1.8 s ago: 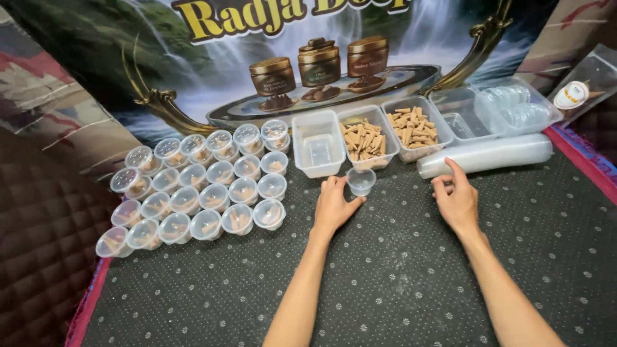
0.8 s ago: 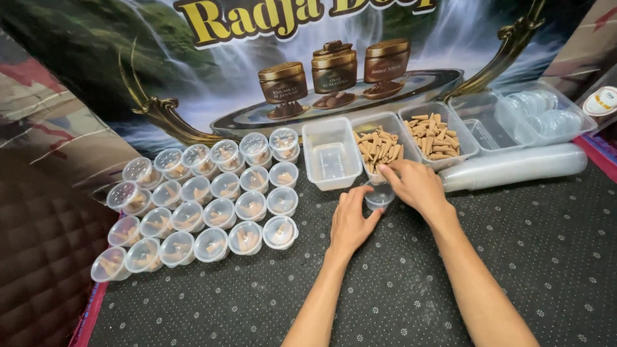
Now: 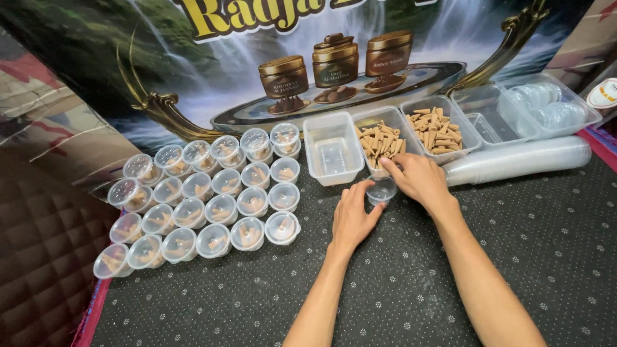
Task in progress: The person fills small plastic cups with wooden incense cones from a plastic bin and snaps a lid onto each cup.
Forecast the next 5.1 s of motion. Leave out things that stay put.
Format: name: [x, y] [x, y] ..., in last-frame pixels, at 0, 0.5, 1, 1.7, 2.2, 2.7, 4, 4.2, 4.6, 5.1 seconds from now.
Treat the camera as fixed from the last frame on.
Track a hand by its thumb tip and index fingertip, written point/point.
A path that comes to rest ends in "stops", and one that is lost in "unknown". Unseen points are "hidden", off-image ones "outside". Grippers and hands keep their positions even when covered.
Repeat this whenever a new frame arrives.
tan incense cone: hidden hidden [397, 162] [376, 190] hidden hidden hidden hidden hidden hidden
right hand: [384, 159]/[391, 170] [388, 158]/[392, 167] [403, 165]/[399, 163] [383, 192]/[378, 192] [385, 184]/[378, 182] [383, 161]/[394, 172] [381, 157]/[394, 177] [378, 157]/[389, 165] [374, 150]/[377, 145] [385, 149]/[387, 139]

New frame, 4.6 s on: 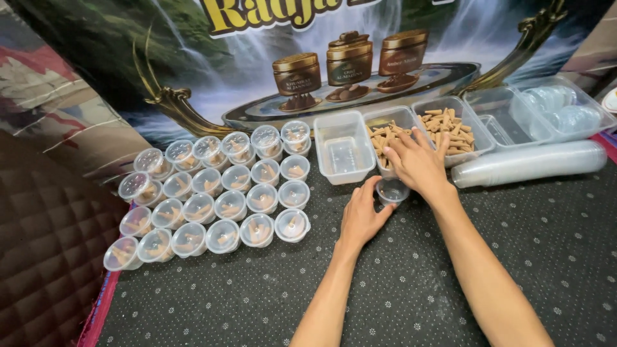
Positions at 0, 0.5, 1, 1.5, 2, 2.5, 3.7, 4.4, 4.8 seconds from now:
tan incense cone: hidden [399, 164] [394, 180] [388, 186] [388, 186] [388, 186] [388, 186] hidden hidden
tan incense cone: hidden hidden hidden hidden hidden hidden [407, 161] [392, 188] [392, 189]
right hand: [386, 148]/[388, 144] [397, 148]/[399, 138] [399, 176]/[394, 173] [393, 181]/[389, 178] [392, 177]/[387, 175] [391, 144]/[391, 135] [411, 167]/[398, 148] [400, 191]/[398, 189] [400, 191]/[398, 190]

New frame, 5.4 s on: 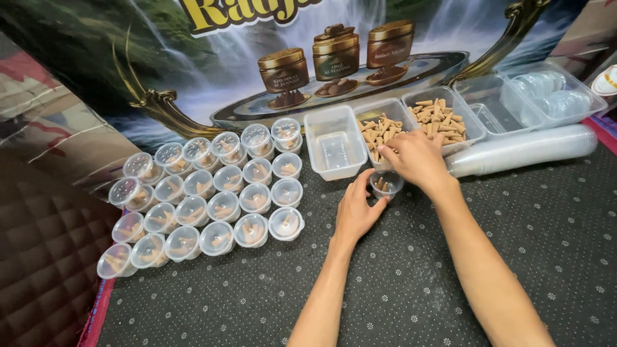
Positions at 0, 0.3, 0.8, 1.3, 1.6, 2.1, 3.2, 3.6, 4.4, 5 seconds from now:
small clear plastic cup: [386, 184] [383, 185] [385, 184] [387, 182] [386, 184] [387, 184] [545, 172] [545, 177] [538, 177] [528, 184]
tan incense cone: hidden hidden [376, 154] [395, 168] [387, 180] [387, 181] hidden hidden hidden hidden
left hand: [387, 203]/[373, 172] [387, 202]/[373, 172] [387, 201]/[372, 172] [389, 202]/[374, 170] [391, 201]/[375, 171] [392, 201]/[377, 169] [554, 187]/[538, 153] [545, 194]/[531, 160] [540, 193]/[528, 160] [526, 200]/[517, 166]
right hand: [380, 147]/[386, 154] [368, 146]/[379, 163] [376, 147]/[379, 153] [409, 166]/[405, 165] [399, 178]/[398, 177] [398, 180]/[396, 179] [558, 150]/[555, 149] [572, 123]/[573, 118] [523, 89]/[519, 88] [564, 82]/[566, 82]

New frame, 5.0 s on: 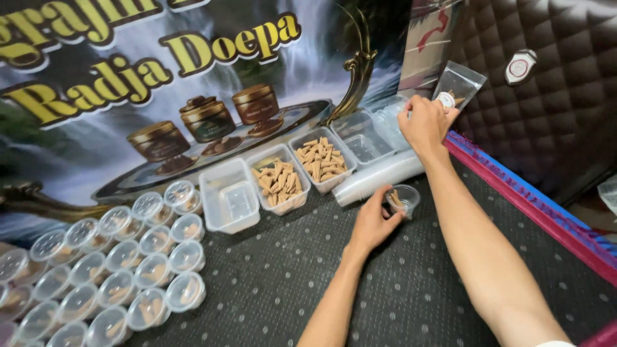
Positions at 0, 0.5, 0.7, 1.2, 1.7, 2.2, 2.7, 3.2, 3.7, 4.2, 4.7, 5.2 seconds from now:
small clear plastic cup: [402, 200] [301, 231] [291, 229] [283, 231] stops
round clear plastic lid: [406, 115] [325, 213] [318, 227] [301, 243] [298, 250] [300, 249] [297, 246] [300, 250] stops
left hand: [401, 216]/[389, 188] [305, 249]/[288, 220] [295, 246]/[276, 221] [290, 245]/[280, 233] [289, 244]/[288, 238] [296, 248]/[291, 235] [286, 242]/[285, 238] [290, 245]/[289, 239] [289, 245]/[285, 235] [289, 245]/[288, 238] [288, 244]/[286, 235] [291, 245]/[289, 239]
right hand: [408, 112]/[410, 112] [336, 202]/[335, 197] [325, 213]/[322, 206] [303, 229]/[299, 221] [300, 235]/[292, 226] [295, 235]/[294, 226] [301, 231]/[296, 223] [299, 236]/[294, 227] [298, 234]/[298, 227] [302, 235]/[295, 227] [298, 233]/[298, 225] [299, 237]/[294, 229]

